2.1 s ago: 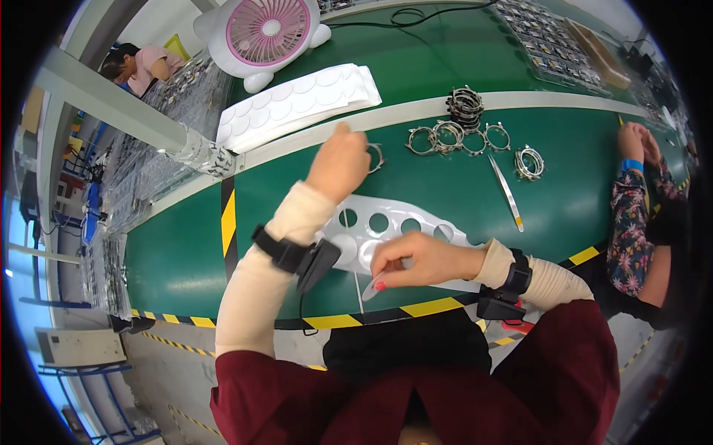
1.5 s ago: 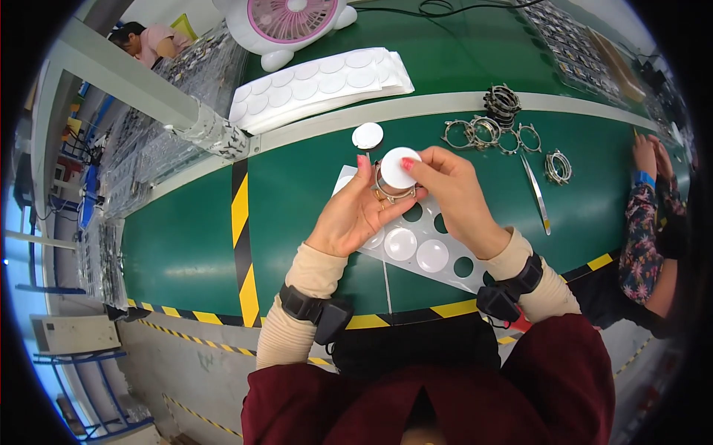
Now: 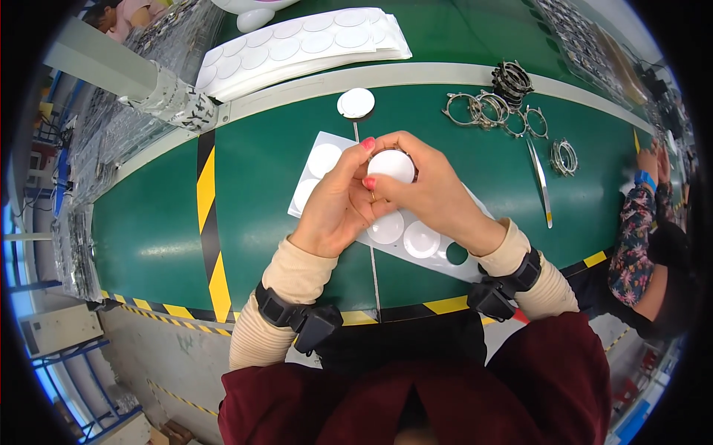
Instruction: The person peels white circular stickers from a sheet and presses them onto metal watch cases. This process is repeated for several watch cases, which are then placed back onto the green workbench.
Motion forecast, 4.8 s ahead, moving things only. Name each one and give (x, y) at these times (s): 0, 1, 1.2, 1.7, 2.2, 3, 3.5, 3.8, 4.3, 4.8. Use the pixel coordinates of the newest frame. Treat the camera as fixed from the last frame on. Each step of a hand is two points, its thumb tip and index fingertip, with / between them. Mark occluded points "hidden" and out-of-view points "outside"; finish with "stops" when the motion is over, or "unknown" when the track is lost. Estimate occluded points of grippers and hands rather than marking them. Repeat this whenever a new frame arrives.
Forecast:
sticker backing sheet with round holes: (396, 220) (396, 220) (396, 220) (396, 220) (396, 220) (387, 223) (385, 273) stops
metal watch case: (391, 174) (359, 153) (363, 148) (407, 169) (483, 160) (570, 154) stops
metal watch case: (462, 109) (462, 109) (462, 109) (462, 109) (462, 109) (462, 109) (462, 109) (431, 127) (369, 157) (386, 144)
white round sticker: (391, 169) (354, 155) (361, 80) (361, 103) stops
white round sticker: (421, 239) (421, 239) (421, 239) (421, 239) (421, 239) (414, 238) (453, 288) (439, 259) (428, 108) (412, 126)
left hand: (362, 139)/(388, 149) (331, 128)/(354, 138) (332, 129)/(347, 149) (369, 146)/(399, 154) (359, 143)/(374, 149) (368, 215)/(353, 205) (407, 162)/(402, 154) (419, 124)/(415, 117) (365, 141)/(373, 135) (360, 128)/(394, 125)
right hand: (375, 176)/(369, 150) (358, 119)/(356, 110) (359, 88)/(358, 80) (414, 179)/(412, 130) (528, 160)/(550, 125) (420, 242)/(392, 194) (448, 278)/(447, 270) (432, 276)/(418, 259) (422, 125)/(403, 118) (418, 131)/(401, 130)

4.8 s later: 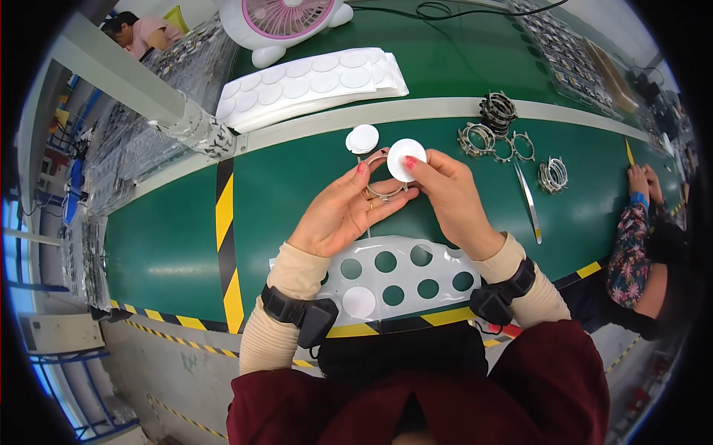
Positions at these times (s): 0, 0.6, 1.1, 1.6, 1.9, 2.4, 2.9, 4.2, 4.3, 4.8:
sticker backing sheet with round holes: (377, 278) (377, 278) (377, 278) (377, 278) (377, 278) (377, 278) (371, 245) (379, 241) stops
metal watch case: (384, 175) (385, 194) (387, 195) (391, 195) (379, 183) (341, 169) (257, 173) (316, 179) (358, 183) (377, 195)
white round sticker: (407, 159) (388, 186) (388, 189) (391, 192) (379, 189) (366, 136) stops
white round sticker: (307, 216) (307, 216) (307, 216) (307, 216) (307, 216) (307, 216) (307, 216) (381, 173) (399, 157) (379, 187)
left hand: (362, 161)/(392, 158) (364, 164)/(387, 168) (367, 164)/(390, 172) (369, 163)/(393, 172) (357, 159)/(377, 166) (318, 152)/(346, 153) (244, 157)/(264, 146) (284, 157)/(325, 154) (323, 157)/(368, 161) (355, 168)/(384, 175)
right hand: (412, 163)/(398, 162) (388, 190)/(397, 166) (384, 191)/(393, 169) (374, 193)/(375, 177) (387, 188)/(392, 167) (374, 136)/(378, 117) (380, 239)/(384, 220) (377, 193)/(370, 185) (397, 165)/(387, 163) (384, 182)/(389, 171)

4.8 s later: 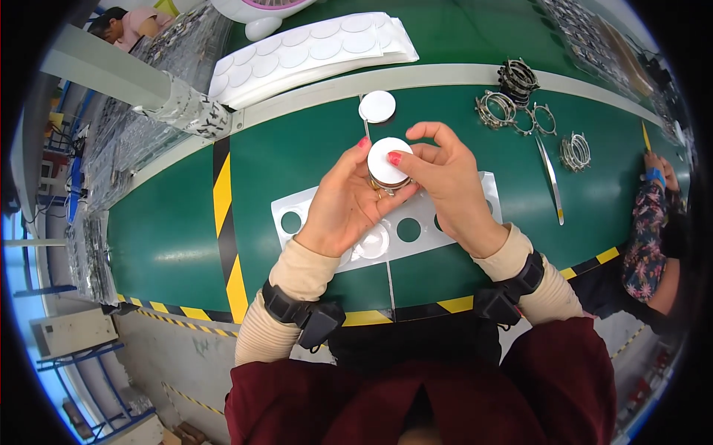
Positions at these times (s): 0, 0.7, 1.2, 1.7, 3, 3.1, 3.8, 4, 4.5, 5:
sticker backing sheet with round holes: (390, 222) (390, 222) (390, 222) (390, 222) (390, 222) (390, 222) (390, 222) (386, 198) (406, 220) (410, 233)
metal watch case: (389, 170) (389, 172) (393, 180) (394, 181) (377, 156) (379, 159) (571, 153) (580, 151) stops
white round sticker: (390, 160) (391, 168) (393, 178) (393, 179) (384, 104) stops
white round sticker: (371, 240) (371, 240) (371, 240) (371, 240) (371, 240) (371, 240) (371, 240) (371, 240) (371, 240) (418, 247)
left hand: (362, 139)/(395, 148) (361, 141)/(392, 148) (360, 146)/(391, 154) (363, 150)/(393, 156) (354, 149)/(368, 159) (354, 150)/(369, 160) (362, 153)/(390, 162) (384, 198)/(374, 187) (377, 237)/(369, 219) (372, 235)/(361, 216)
right hand: (395, 155)/(400, 142) (390, 167)/(402, 145) (380, 173)/(376, 161) (381, 180)/(374, 156) (386, 103)/(386, 85) (388, 105)/(389, 83) (549, 147)/(570, 114) (433, 199)/(432, 145) (419, 212)/(383, 167) (418, 236)/(367, 211)

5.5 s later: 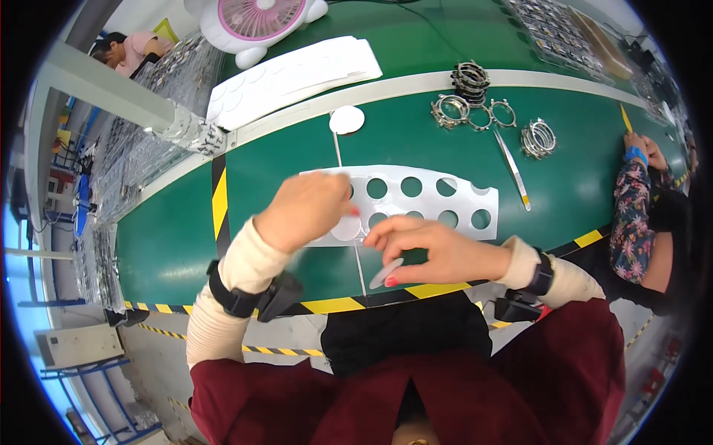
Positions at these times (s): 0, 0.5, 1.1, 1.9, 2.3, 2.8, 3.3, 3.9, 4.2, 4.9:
metal watch case: (451, 109) (414, 120) (313, 174) (322, 174) (324, 179) (327, 179) (328, 182) (329, 184) (324, 179) (318, 168)
metal watch case: hidden (417, 120) (299, 194) stops
metal watch case: hidden (417, 123) (299, 198) stops
white round sticker: (385, 273) (374, 253) (347, 137) (330, 167) (328, 175) (328, 175) (331, 182) (333, 183) (327, 180) (344, 120)
left hand: (346, 201)/(340, 196) (403, 133)/(403, 129) (311, 166)/(310, 156) (294, 155)/(335, 152) (304, 157)/(336, 161) (306, 158)/(335, 162) (302, 159)/(332, 162) (302, 161)/(332, 163) (300, 160)/(324, 161) (301, 167)/(323, 170)
right hand: (394, 280)/(392, 271) (375, 262)/(362, 256) (353, 140)/(339, 147) (332, 166)/(332, 167) (326, 173)/(339, 156) (327, 174)/(340, 159) (320, 179)/(323, 164) (323, 189)/(315, 167) (333, 176)/(325, 148) (326, 188)/(319, 149)

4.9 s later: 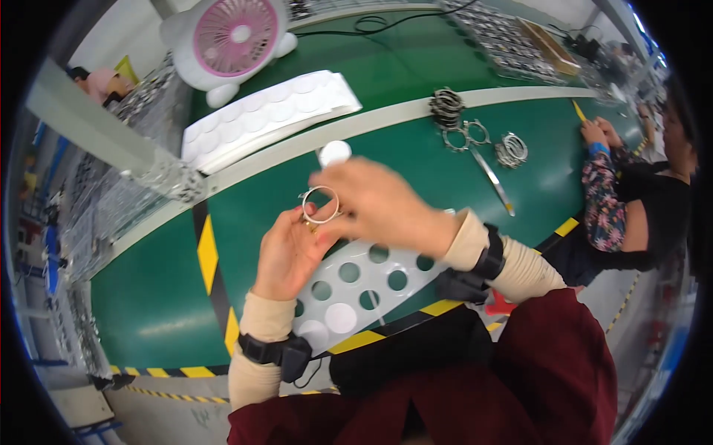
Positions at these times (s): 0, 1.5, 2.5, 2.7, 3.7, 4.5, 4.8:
sticker backing sheet with round holes: (362, 284) (388, 271) (372, 281) stops
metal watch case: (320, 204) (516, 147) stops
metal watch case: (318, 231) (318, 231) (317, 211) (330, 214) stops
white round sticker: (340, 318) hidden (341, 162) (347, 173) (330, 211) (332, 216) (336, 217)
left hand: (299, 204)/(323, 205) (337, 285)/(337, 265) (304, 192)/(314, 186) (317, 200)/(334, 191) (301, 193)/(331, 193) (306, 195)/(333, 197) (307, 197)/(333, 199)
right hand: (329, 223)/(319, 184) (367, 308)/(350, 291) (347, 165)/(338, 163) (352, 170)/(340, 171) (331, 209)/(333, 199) (331, 217)/(341, 202) (323, 220)/(323, 199)

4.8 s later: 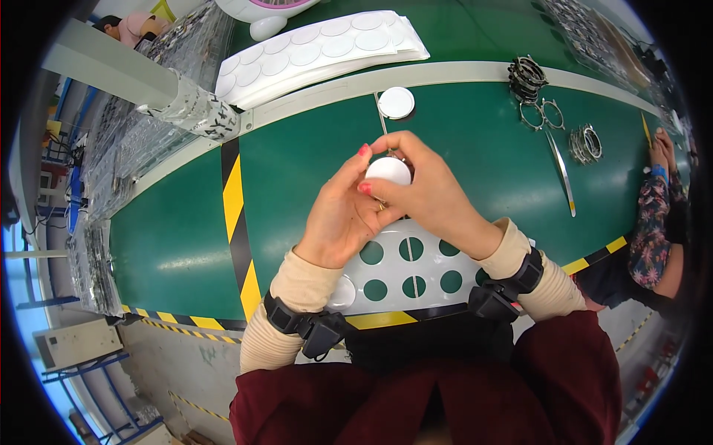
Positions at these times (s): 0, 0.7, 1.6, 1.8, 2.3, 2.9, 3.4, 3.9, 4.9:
sticker backing sheet with round holes: (411, 266) (411, 266) (411, 266) (411, 266) (411, 266) (465, 251) (460, 257) (435, 264) (435, 264)
metal watch case: (389, 176) (381, 174) (383, 168) (465, 161) (596, 147) stops
metal watch case: (330, 185) (330, 185) (330, 185) (330, 185) (330, 185) (330, 185) (330, 185) (337, 183) (386, 161)
white round sticker: (388, 176) (382, 173) (400, 100) stops
white round sticker: (342, 293) (342, 293) (342, 293) (342, 293) (342, 293) (342, 293) (374, 302) (378, 218) (410, 127)
left hand: (358, 148)/(388, 155) (360, 145)/(390, 149) (353, 158)/(384, 162) (379, 163)/(413, 168) (349, 145)/(379, 144) (368, 261)/(359, 255) (376, 261)/(371, 251) (325, 161)/(333, 140) (377, 164)/(394, 154)
right hand: (372, 177)/(376, 153) (379, 174)/(370, 156) (382, 174)/(375, 132) (443, 182)/(450, 134) (535, 148)/(558, 113) (395, 287)/(383, 258) (394, 310)/(391, 306) (376, 224)/(373, 218) (413, 127)/(399, 129)

